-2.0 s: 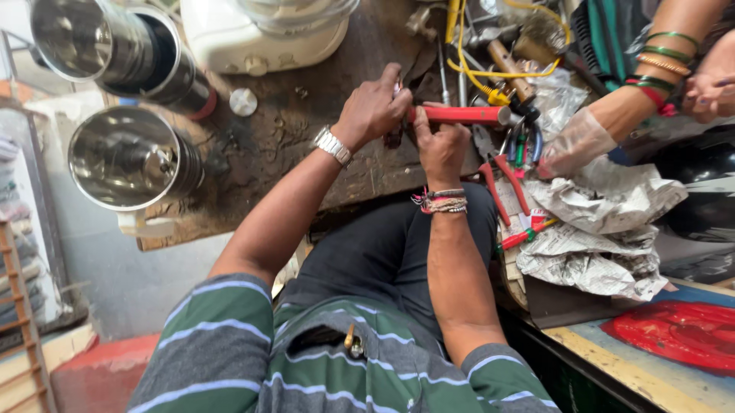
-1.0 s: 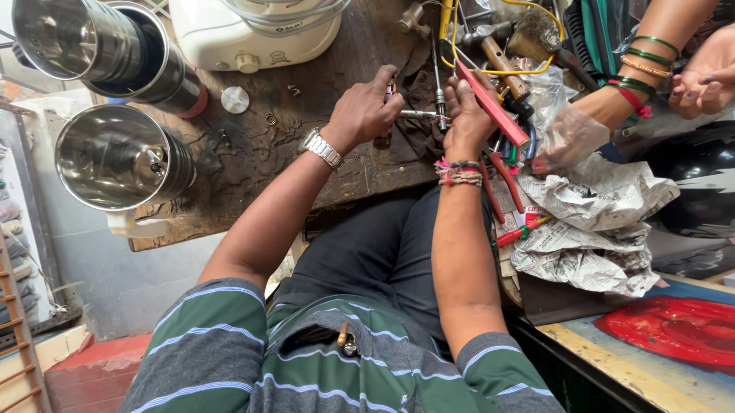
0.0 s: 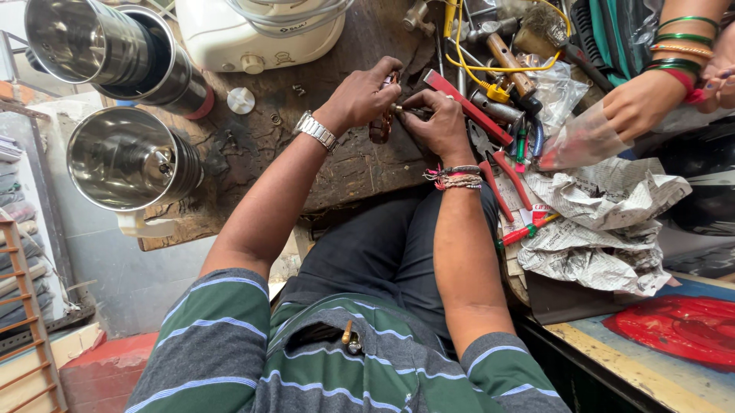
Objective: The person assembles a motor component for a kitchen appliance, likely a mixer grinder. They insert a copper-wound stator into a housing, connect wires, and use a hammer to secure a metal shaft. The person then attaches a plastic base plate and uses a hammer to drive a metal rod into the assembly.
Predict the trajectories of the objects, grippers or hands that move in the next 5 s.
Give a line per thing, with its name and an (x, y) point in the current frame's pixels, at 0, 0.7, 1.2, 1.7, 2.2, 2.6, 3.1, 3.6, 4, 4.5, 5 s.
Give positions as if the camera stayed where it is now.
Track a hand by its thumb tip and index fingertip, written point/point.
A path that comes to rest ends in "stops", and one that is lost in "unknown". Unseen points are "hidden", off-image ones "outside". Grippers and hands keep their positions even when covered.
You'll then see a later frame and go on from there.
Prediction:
copper-wound stator with shaft: (384, 109) (395, 104) (400, 100) (396, 94) (394, 95) (444, 95) (457, 100) (425, 111) (418, 112) stops
round cream motor cover with maroon inside: hidden hidden hidden hidden hidden outside outside (330, 30) (336, 33) (340, 39) (365, 62)
left hand: (396, 86)/(396, 65) (407, 75)/(374, 71) (385, 111)/(378, 88) (389, 111)/(378, 93) (388, 92)/(375, 82) outside (289, 45)/outside (309, 86)/(285, 33) (316, 88)/(292, 34) (320, 96)/(298, 38) (337, 112)/(323, 58)
right hand: (403, 113)/(409, 104) (410, 107)/(426, 96) (421, 107)/(417, 76) (361, 133)/(423, 65) (361, 124)/(429, 65) (411, 124)/(493, 69) (414, 141)/(515, 79) (389, 153)/(469, 74) (381, 157)/(455, 71) (380, 160)/(453, 72) (382, 145)/(456, 67)

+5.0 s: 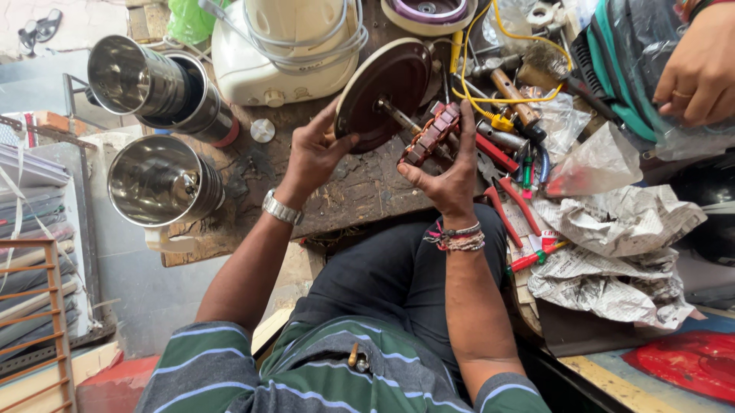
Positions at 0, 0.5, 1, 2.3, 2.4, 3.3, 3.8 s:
copper-wound stator with shaft: (431, 135) (427, 134) (426, 142) (421, 147) (413, 143) (392, 152) (391, 151)
round cream motor cover with maroon inside: (384, 95) (394, 104) (430, 118) (419, 133) (412, 135) (391, 154) (390, 153)
left hand: (356, 139)/(345, 92) (370, 149)/(366, 106) (382, 154)/(403, 126) (344, 128)/(373, 149) (347, 130)/(385, 152) (366, 158)/(363, 145) (366, 158)/(362, 143)
right hand: (397, 170)/(466, 100) (393, 168)/(460, 105) (467, 137)/(426, 114) (464, 143)/(417, 124) (454, 146)/(415, 125) (418, 145)/(419, 134) (413, 147)/(431, 133)

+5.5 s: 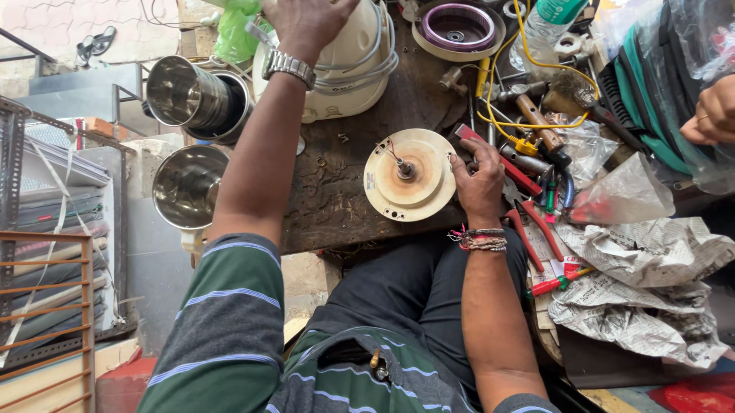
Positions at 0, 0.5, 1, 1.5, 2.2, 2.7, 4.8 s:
cream mixer grinder base: (333, 60) (324, 56) (321, 51) (357, 49) (404, 47) (470, 42) (557, 52)
left hand: outside (366, 62)/(312, 9) (321, 105)/(287, 90) (346, 62)/(329, 42) (328, 39)/(303, 20) outside/(308, 3) (342, 32)/(357, 22)
right hand: (453, 156)/(465, 142) (379, 84)/(420, 42) (371, 55)/(401, 26) (424, 92)/(442, 63) (468, 98)/(445, 90) (512, 116)/(503, 82) (579, 124)/(565, 88)

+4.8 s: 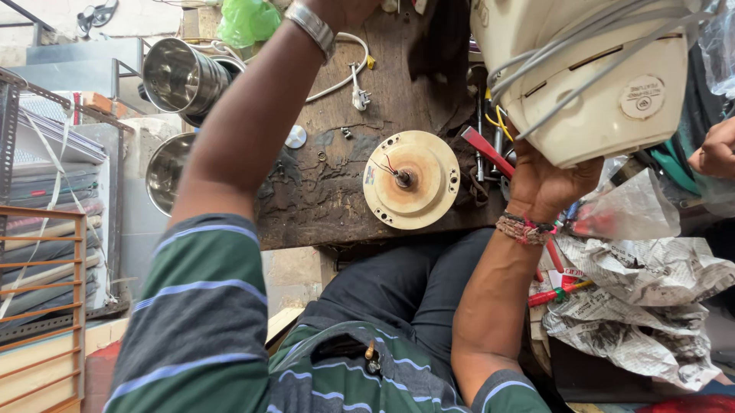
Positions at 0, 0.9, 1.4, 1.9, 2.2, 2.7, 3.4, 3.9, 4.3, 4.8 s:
cream mixer grinder base: (586, 75) (535, 71) (552, 71) (568, 70) (548, 68) (389, 41) (342, 71) stops
white power cord with plug: (350, 71) (350, 71) (324, 58) (318, 39) (318, 39) (318, 39) (318, 39) hidden hidden hidden
dark brown rag: (439, 52) (439, 52) (439, 52) (465, 72) (370, 31) (328, 193) (325, 194) (273, 192) (352, 266) (304, 247)
left hand: (353, 23)/(369, 13) (340, 99)/(342, 100) (363, 101)/(371, 84) (437, 105)/(453, 61) (355, 56)/(356, 30) (319, 225)/(320, 204) (318, 223)/(317, 200) (259, 202)/(260, 190) (358, 261)/(352, 234) (311, 235)/(314, 217)
right hand: (597, 147)/(586, 105) (567, 143)/(559, 108) (584, 148)/(567, 112) (586, 145)/(574, 109) (570, 147)/(569, 112) (462, 83)/(496, 42) (407, 18)/outside (418, 233)/(433, 218) (359, 256)/(361, 225) (341, 269)/(324, 243)

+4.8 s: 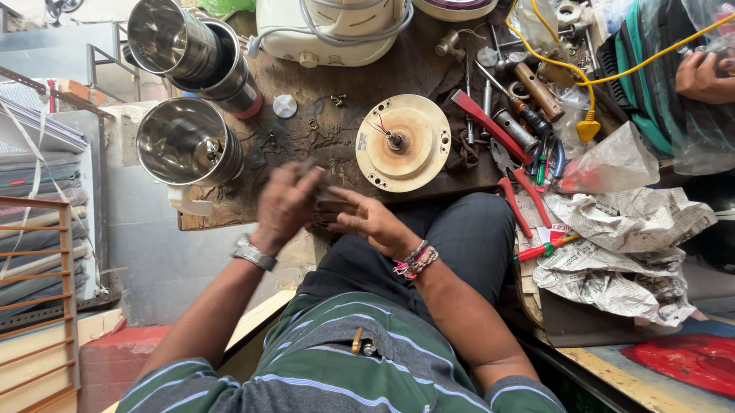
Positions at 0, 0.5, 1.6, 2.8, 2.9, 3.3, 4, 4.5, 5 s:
copper-wound stator with shaft: (397, 142) (397, 142) (403, 115) (395, 107) (394, 106) (402, 107) (402, 110) stops
round cream motor cover with maroon inside: (403, 142) (403, 142) (404, 121) stops
dark brown rag: (310, 193) (265, 168) stops
steel tube socket: (516, 130) (516, 130) (516, 130) (516, 130) (516, 130) (516, 130) (527, 122) (462, 128) (490, 119)
left hand: (314, 188)/(317, 168) (365, 173)/(356, 139) (418, 109)/(413, 97) (416, 101)/(409, 93) (416, 103)/(410, 94) (419, 102)/(413, 92) (422, 108)/(419, 96) (416, 91)/(416, 89) (419, 89)/(418, 84)
right hand: (349, 210)/(329, 191) (441, 149)/(459, 131) (432, 126)/(435, 120) (510, 138)/(457, 111) (518, 139)/(471, 111) (542, 110)/(555, 100) (521, 122)/(537, 106) (454, 133)/(468, 105) (501, 119)/(516, 103)

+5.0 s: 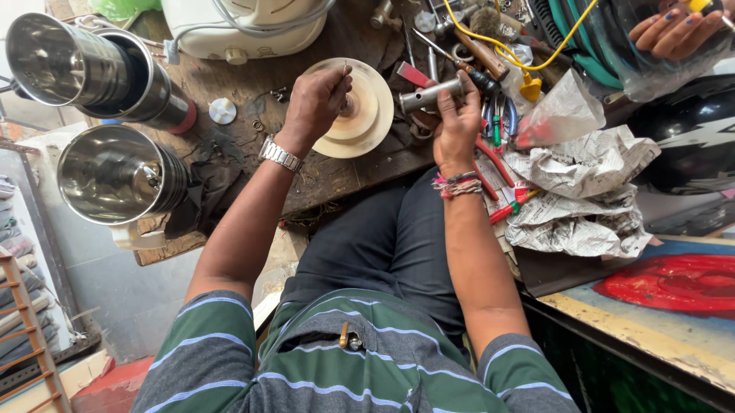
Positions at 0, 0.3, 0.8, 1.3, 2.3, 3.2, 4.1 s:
steel tube socket: (432, 95) (419, 79) (364, 44) (345, 62) (344, 83) (339, 78) (335, 83)
wooden-handled hammer: (481, 53) (481, 53) (481, 53) (481, 53) (481, 53) (481, 53) (470, 26)
left hand: (350, 79)/(349, 74) (350, 80)/(349, 71) (346, 81)/(346, 76) (345, 95)/(336, 57) (343, 124)/(325, 68) (356, 93)/(348, 78) (358, 100)/(349, 83)
right hand: (442, 93)/(454, 73) (429, 79)/(443, 52) (365, 46)/outside (347, 69)/(358, 16) (339, 99)/(345, 39) (430, 127)/(434, 110) (474, 43)/(481, 25)

